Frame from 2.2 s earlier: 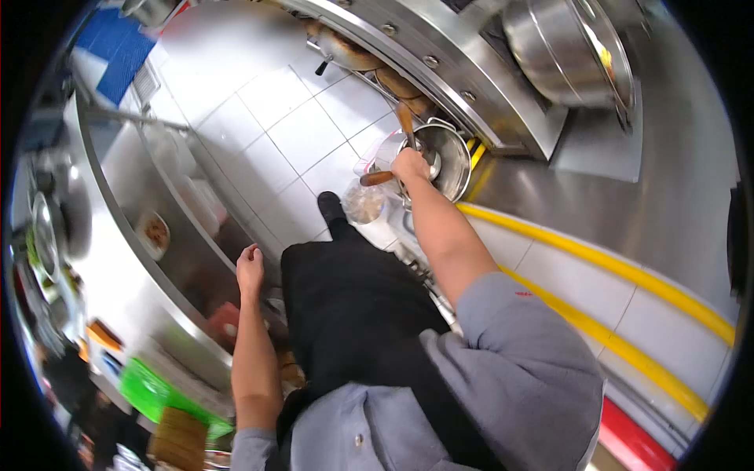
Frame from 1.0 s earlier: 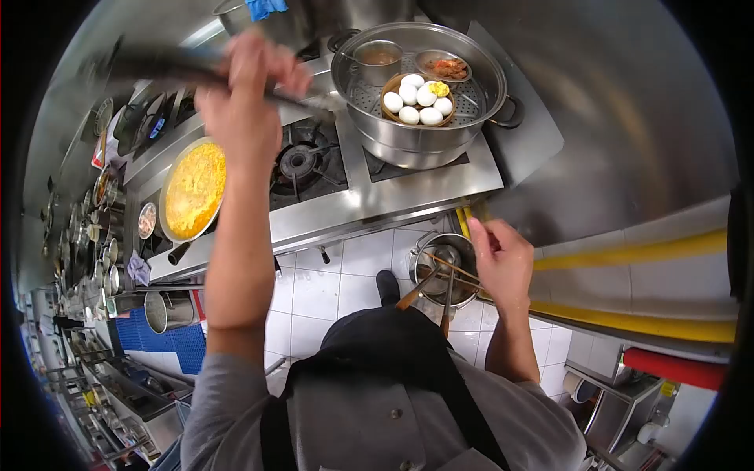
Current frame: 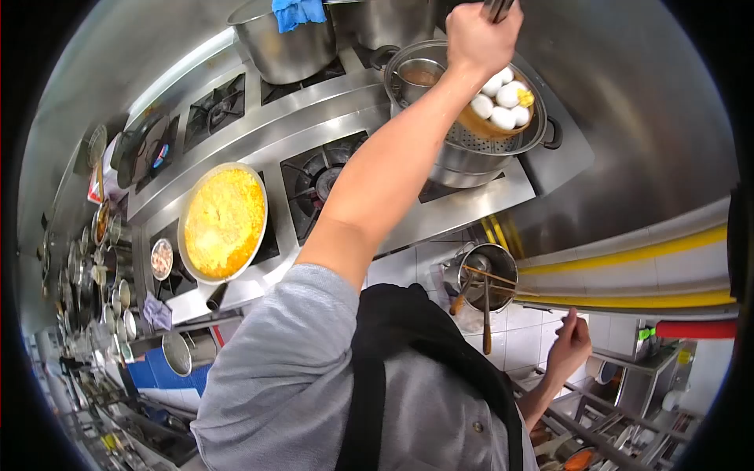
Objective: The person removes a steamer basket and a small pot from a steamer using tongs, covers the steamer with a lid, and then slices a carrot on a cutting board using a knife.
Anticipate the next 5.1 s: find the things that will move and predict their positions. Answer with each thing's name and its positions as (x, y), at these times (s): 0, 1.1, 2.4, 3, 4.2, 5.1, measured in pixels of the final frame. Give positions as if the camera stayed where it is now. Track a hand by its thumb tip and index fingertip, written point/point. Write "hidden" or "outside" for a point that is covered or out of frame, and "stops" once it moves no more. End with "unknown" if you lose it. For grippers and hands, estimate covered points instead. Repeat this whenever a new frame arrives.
metal tongs: (496, 14) (554, 442) (491, 420) (473, 464) (470, 413) (387, 10)
bamboo steamer basket of eggs: (497, 104) (506, 452) (485, 432) (487, 451) stops
left hand: (515, 6)/(504, 32) (557, 455)/(536, 449) (500, 430)/(492, 429) (478, 467)/(477, 458) (465, 419)/(471, 418) (405, 6)/(409, 27)
right hand: (574, 310)/(563, 325) outside (475, 460)/(469, 464) (441, 460)/(437, 462) (419, 390)/(423, 387) (480, 337)/(479, 338)

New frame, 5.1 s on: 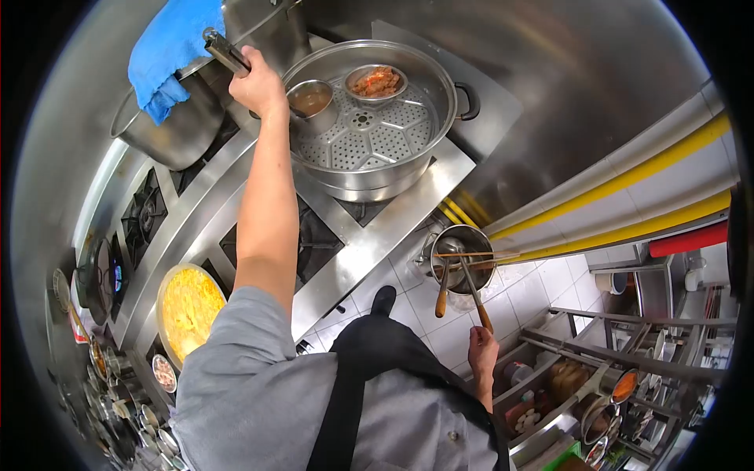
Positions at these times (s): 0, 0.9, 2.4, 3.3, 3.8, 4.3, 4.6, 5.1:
metal tongs: (233, 61) (439, 105) (643, 410) (638, 406) (576, 328) (427, 239) (408, 263) (415, 270)
small steel pot of brown broth: (311, 106) (522, 210) (625, 446) (613, 454) hidden hidden hidden hidden
left hand: (249, 47)/(264, 66) (536, 6)/(500, 71) (646, 437)/(637, 434) (637, 439)/(634, 438) (591, 388)/(586, 382) (466, 274)/(465, 272) (443, 274)/(441, 262) outside
right hand: (474, 330)/(474, 330) (490, 386)/(489, 385) (491, 461)/(487, 461) (503, 461)/(498, 461) (501, 447)/(499, 445) (508, 418)/(508, 416) (472, 376)/(472, 375) (446, 306)/(447, 303)

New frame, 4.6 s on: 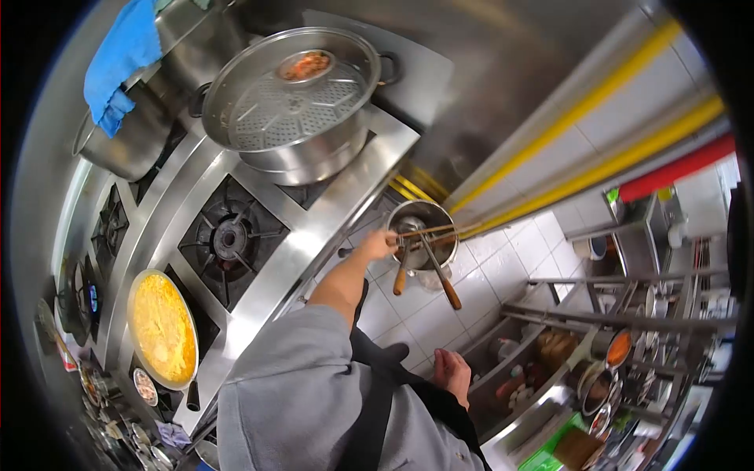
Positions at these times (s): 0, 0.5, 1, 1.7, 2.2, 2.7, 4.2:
steel steamer lid draped with blue and green cloths: (135, 49) (135, 49) (155, 44) (276, 78) (283, 75) (270, 75) (270, 75)
right hand: (439, 353)/(439, 352) (395, 278)/(395, 275) (341, 245)/(335, 251) (335, 246)/(331, 242) (334, 241)/(330, 237) (338, 252)/(340, 244) unknown

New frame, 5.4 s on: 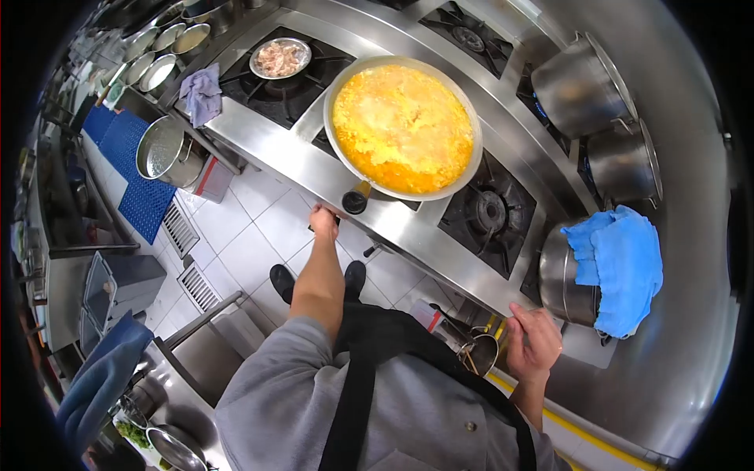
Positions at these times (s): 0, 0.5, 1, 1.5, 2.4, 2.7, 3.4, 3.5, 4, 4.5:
left hand: (326, 204)/(326, 199) (291, 284)/(287, 286) (168, 303)/(165, 289) (128, 275)/(128, 269) (107, 313)/(112, 317) (89, 341)/(94, 344) (132, 404)/(139, 405) (143, 403)/(148, 404) (142, 434)/(146, 432) outside
right hand: (510, 317)/(515, 305) (358, 329)/(353, 317) (126, 318)/(117, 313) (78, 237)/(75, 236) (42, 285)/(41, 285) (41, 304)/(40, 304) unknown

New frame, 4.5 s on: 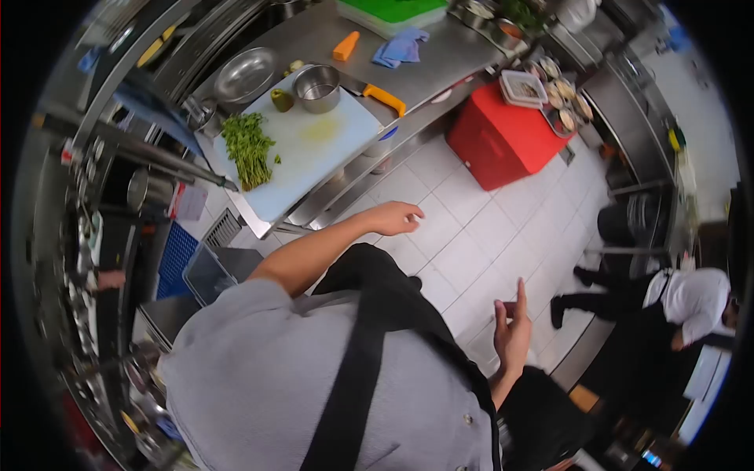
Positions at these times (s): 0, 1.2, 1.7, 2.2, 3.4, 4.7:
empty steel cup: (317, 88) (404, 43) stops
peeled carrot: (345, 46) (345, 46) (345, 46) (345, 46) (349, 43) (316, 124)
knife with orange handle: (365, 89) (381, 96) (367, 89) stops
left hand: (415, 226)/(421, 216) (411, 52)/(402, 50) (403, 51)/(389, 34) (352, 90)/(339, 85) (355, 49)/(339, 44) (315, 134)/(294, 130)
right hand: (502, 304)/(526, 280) (391, 102)/(391, 83) outside outside outside outside

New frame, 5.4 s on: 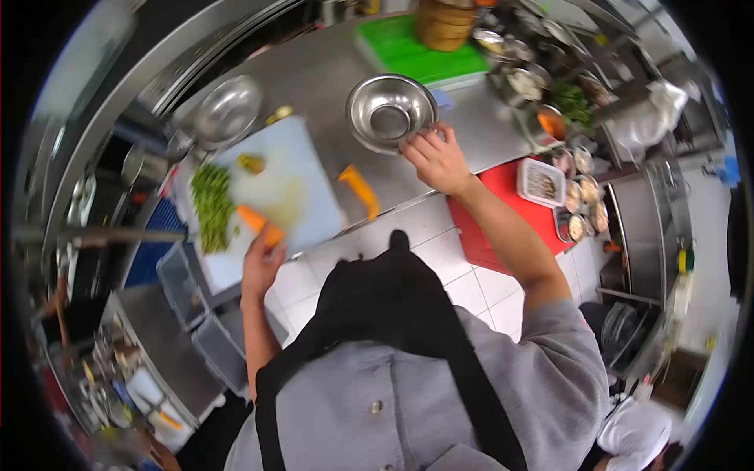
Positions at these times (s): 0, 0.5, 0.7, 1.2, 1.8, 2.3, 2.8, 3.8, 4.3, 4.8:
peeled carrot: (259, 225) (281, 211) (290, 204) (285, 194) (292, 198) (282, 203) (294, 196) (297, 195) stops
knife with orange handle: (345, 174) (331, 162) (332, 159) (337, 191) (333, 194) (332, 200) (333, 202) (336, 216) (336, 215) (332, 205)
small shallow steel bowl: (391, 114) (340, 120) stops
left hand: (283, 251)/(267, 226) (291, 219)/(280, 199) (300, 212)/(287, 188) (279, 196)/(270, 179) (301, 200)/(294, 184) (256, 180)/(264, 175) (300, 195)/(299, 187) stops
right hand: (411, 157)/(403, 146) (346, 172)/(354, 156) (348, 185)/(355, 167) (357, 222)/(365, 211) (354, 231)/(357, 220) (354, 240)/(358, 229) (357, 247)/(360, 229) (367, 261)/(368, 244) (367, 258)/(369, 245) (360, 243)/(361, 231)

